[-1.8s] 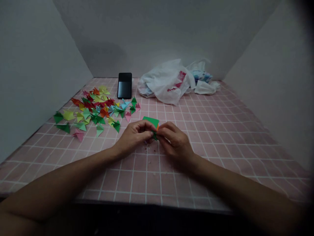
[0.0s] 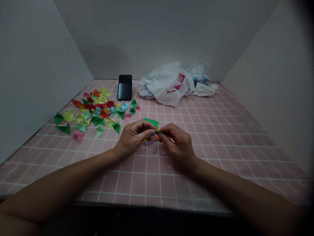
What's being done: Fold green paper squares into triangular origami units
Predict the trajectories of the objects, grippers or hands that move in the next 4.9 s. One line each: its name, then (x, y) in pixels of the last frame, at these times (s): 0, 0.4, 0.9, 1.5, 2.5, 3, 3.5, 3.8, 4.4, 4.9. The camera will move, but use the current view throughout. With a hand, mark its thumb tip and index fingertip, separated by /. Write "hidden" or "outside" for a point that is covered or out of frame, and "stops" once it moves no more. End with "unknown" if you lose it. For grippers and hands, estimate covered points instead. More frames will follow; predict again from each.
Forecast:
small folded green paper: (158, 132) (157, 131) (157, 131) (156, 131) (155, 136) (154, 131) (156, 138) (159, 138) (157, 138) (156, 138)
left hand: (156, 131)/(154, 130) (155, 131)/(154, 130) (157, 133)/(155, 132) (157, 133)/(154, 135) (158, 132)/(152, 135) (159, 136)/(151, 140) (160, 145)/(154, 147) (159, 137)/(154, 142) (157, 139)/(150, 145) (155, 136)/(151, 143)
right hand: (159, 133)/(159, 136) (159, 134)/(158, 136) (158, 132)/(160, 137) (155, 135)/(159, 137) (156, 133)/(158, 139) (157, 133)/(159, 138) (154, 136)/(161, 140) (158, 130)/(163, 137) (157, 135)/(162, 144) (155, 132)/(158, 140)

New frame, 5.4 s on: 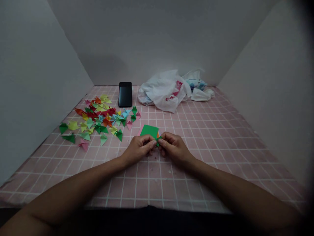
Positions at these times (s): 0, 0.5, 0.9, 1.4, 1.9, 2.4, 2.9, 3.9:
left hand: (158, 143)/(154, 149) (158, 142)/(153, 147) (158, 139)/(154, 144) (157, 139)/(155, 142) (158, 140)/(156, 138) (158, 141)/(155, 139) (158, 142)/(156, 140) (157, 143)/(154, 137)

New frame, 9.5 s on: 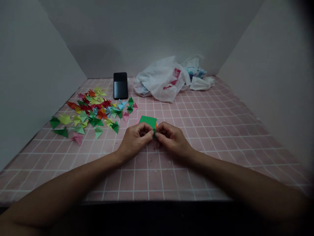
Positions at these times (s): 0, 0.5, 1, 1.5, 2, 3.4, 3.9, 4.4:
small folded green paper: (155, 134) (154, 134) (156, 133) (158, 137) (158, 137) (152, 137) (156, 125) (156, 126)
left hand: (154, 132)/(152, 134) (155, 132)/(153, 133) (157, 133)/(154, 134) (158, 135)/(155, 139) (158, 136)/(154, 142) (156, 131)/(150, 137) (154, 128)/(149, 126) (153, 130)/(150, 129)
right hand: (155, 134)/(157, 136) (155, 133)/(157, 131) (155, 132)/(159, 137) (157, 129)/(162, 136) (157, 130)/(161, 139) (152, 138)/(158, 148) (155, 130)/(158, 139) (156, 130)/(160, 139)

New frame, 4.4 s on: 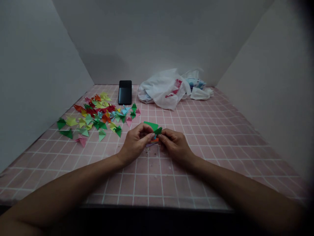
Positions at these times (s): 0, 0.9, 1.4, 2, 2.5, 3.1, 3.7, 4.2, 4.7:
right hand: (158, 135)/(161, 144) (159, 135)/(155, 139) (159, 135)/(156, 138) (160, 135)/(156, 140) (158, 136)/(156, 139) (159, 135)/(158, 137) stops

